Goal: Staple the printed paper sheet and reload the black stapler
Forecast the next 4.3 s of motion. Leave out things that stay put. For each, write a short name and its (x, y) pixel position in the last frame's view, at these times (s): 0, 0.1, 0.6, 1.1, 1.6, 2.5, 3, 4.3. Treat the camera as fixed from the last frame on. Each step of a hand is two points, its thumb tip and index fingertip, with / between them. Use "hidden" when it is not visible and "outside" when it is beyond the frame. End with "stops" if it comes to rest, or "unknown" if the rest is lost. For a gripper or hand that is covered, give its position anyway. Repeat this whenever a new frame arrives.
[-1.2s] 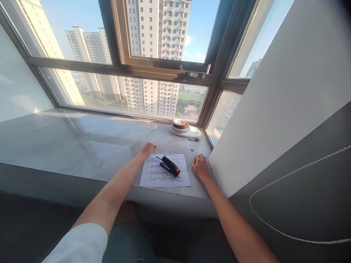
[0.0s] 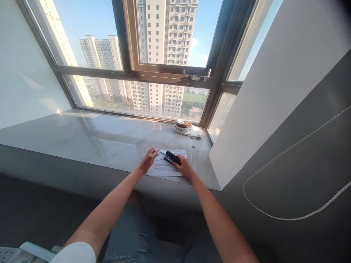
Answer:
black stapler: (173, 159) (172, 159) (172, 159) (173, 159) (172, 159) (191, 161) stops
small strip of staples: (193, 148) (193, 148) (193, 148) (193, 148) (193, 148) (194, 147) hidden (154, 144)
left hand: (157, 155)/(162, 151) (157, 155)/(162, 151) (165, 155)/(165, 155) (165, 156)/(165, 155) (162, 160)/(165, 150) (134, 156)/(136, 151) (136, 155)/(138, 149) (138, 153)/(140, 149)
right hand: (173, 162)/(174, 160) (173, 162)/(174, 160) (174, 162)/(174, 160) (174, 163)/(174, 160) (174, 162)/(174, 160) (195, 151)/(194, 149) (163, 150)/(161, 147) (177, 153)/(175, 153)

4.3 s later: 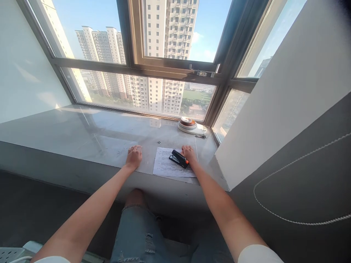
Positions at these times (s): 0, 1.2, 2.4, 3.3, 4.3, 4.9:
black stapler: (179, 159) (204, 157) (200, 158) stops
left hand: (143, 151)/(145, 147) (160, 151)/(159, 151) (160, 150)/(159, 153) stops
right hand: (182, 151)/(181, 150) (205, 156)/(205, 152) (202, 156)/(197, 153) (202, 157)/(195, 153) (201, 158)/(194, 154) (203, 160)/(197, 152)

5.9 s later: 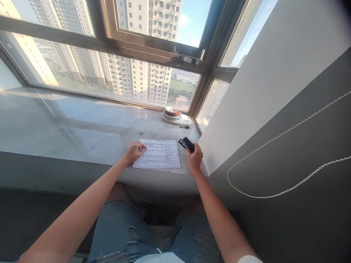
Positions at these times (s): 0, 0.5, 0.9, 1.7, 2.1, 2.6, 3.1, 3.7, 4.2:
black stapler: (187, 145) (159, 148) (161, 149) (161, 146) (148, 141) (161, 148) stops
left hand: (145, 149)/(146, 149) (144, 147)/(147, 148) (142, 146)/(146, 147) (137, 139)/(141, 143) (131, 136)/(137, 136) (142, 141)/(143, 139) (161, 149)/(158, 146) (135, 144)/(135, 141) (134, 142)/(134, 139)
right hand: (187, 147)/(189, 144) (165, 146)/(164, 144) (171, 145)/(167, 144) (159, 148)/(158, 143) (148, 149)/(140, 147) (159, 148)/(160, 145) (159, 155)/(156, 149) (183, 137)/(182, 138) (183, 145)/(184, 139)

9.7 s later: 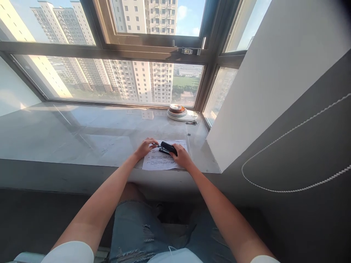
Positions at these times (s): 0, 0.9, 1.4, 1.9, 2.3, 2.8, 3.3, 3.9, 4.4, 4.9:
black stapler: (168, 149) (170, 148) (171, 149) (178, 145) (178, 145) (178, 145) (178, 145) (178, 145) (156, 148) (155, 145)
left hand: (157, 145)/(159, 145) (156, 146)/(155, 142) (156, 150)/(156, 143) (131, 149)/(131, 144) (130, 150)/(130, 144) (125, 145)/(126, 141) (126, 146)/(128, 142) (129, 150)/(130, 146) (140, 147)/(143, 142) (157, 151)/(160, 147)
right hand: (170, 152)/(170, 148) (170, 152)/(170, 148) (170, 153)/(170, 149) (199, 138)/(196, 137) (176, 139)/(176, 136) (143, 139)/(142, 135) (151, 140)/(149, 133) (172, 137)/(172, 136) (167, 150)/(167, 143) (175, 151)/(171, 142)

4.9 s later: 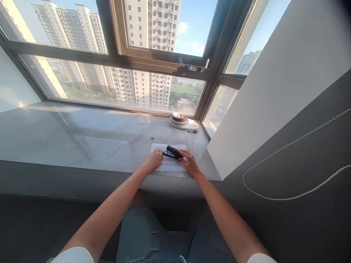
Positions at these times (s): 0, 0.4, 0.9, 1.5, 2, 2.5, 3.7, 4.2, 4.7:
left hand: (162, 157)/(165, 153) (161, 157)/(167, 150) (162, 153)/(164, 146) (163, 153)/(163, 150) (162, 153)/(162, 152) (161, 152)/(163, 149) (163, 153)/(164, 152) stops
right hand: (181, 158)/(177, 149) (183, 155)/(181, 154) (180, 157)/(180, 150) (184, 162)/(177, 157) (184, 160)/(173, 153) (182, 159)/(175, 153) (180, 157)/(180, 154) stops

